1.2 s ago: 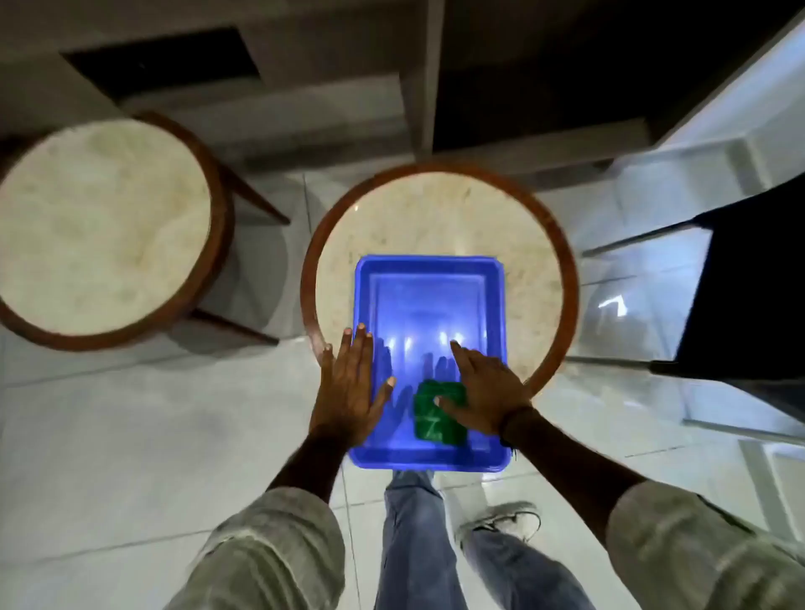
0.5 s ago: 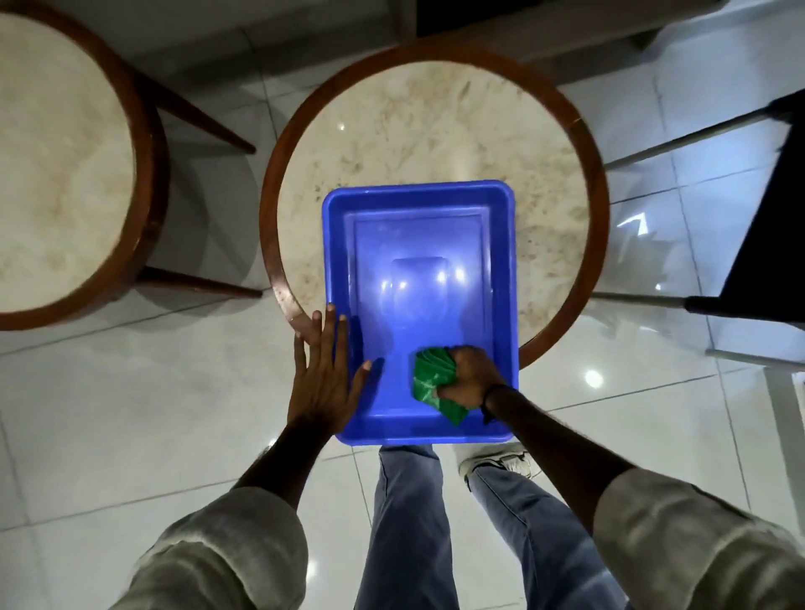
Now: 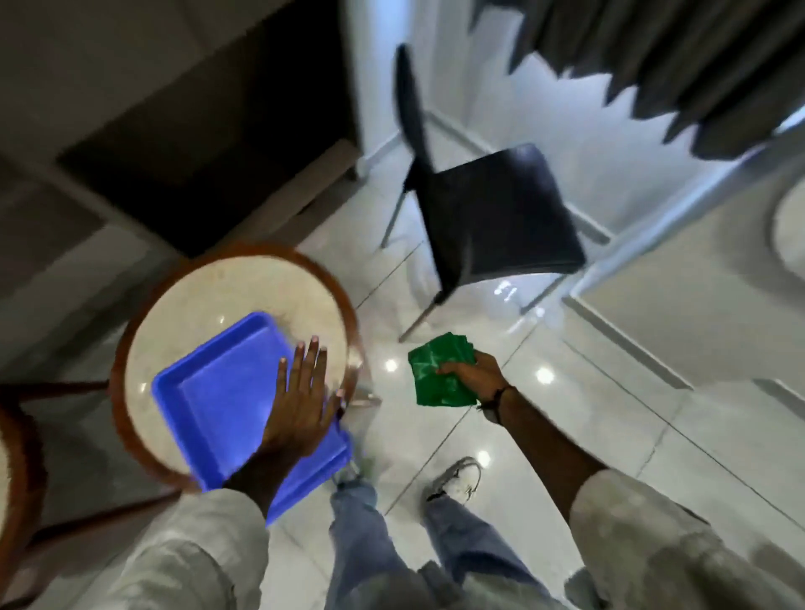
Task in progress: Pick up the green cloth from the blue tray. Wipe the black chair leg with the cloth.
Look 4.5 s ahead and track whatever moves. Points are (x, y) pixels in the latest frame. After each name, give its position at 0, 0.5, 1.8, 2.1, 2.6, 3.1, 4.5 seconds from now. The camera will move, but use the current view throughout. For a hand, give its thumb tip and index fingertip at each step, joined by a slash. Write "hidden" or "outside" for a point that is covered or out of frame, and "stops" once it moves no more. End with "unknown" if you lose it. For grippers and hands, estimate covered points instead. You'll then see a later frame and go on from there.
green cloth: (441, 371) (587, 372) (442, 318) (440, 315) (439, 314) (438, 313) (569, 285)
left hand: (336, 395)/(320, 358) (550, 318)/(549, 274) (492, 282)/(511, 258) (494, 282)/(512, 258) (494, 281)/(512, 258) (494, 280)/(513, 258) (559, 262)/(578, 243)
right hand: (437, 374)/(442, 361) (589, 373)/(595, 365) (436, 317)/(438, 318) (434, 315)/(437, 316) (433, 315)/(439, 316) (433, 313)/(437, 315) (565, 287)/(570, 287)

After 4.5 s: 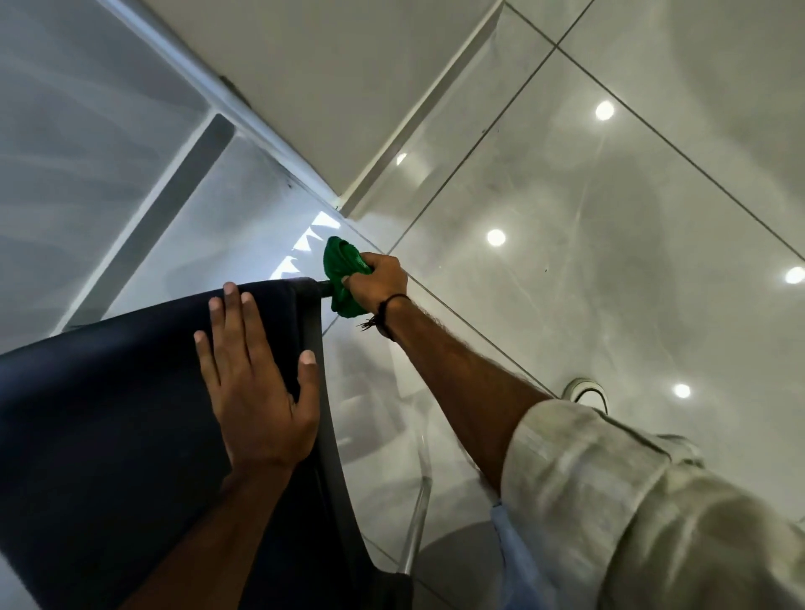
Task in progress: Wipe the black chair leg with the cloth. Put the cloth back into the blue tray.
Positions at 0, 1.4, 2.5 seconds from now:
green cloth: (345, 274) (391, 325) outside
left hand: (296, 348)/(237, 297) (309, 346)/(252, 309) outside
right hand: (350, 284)/(346, 265) (415, 326)/(408, 305) outside

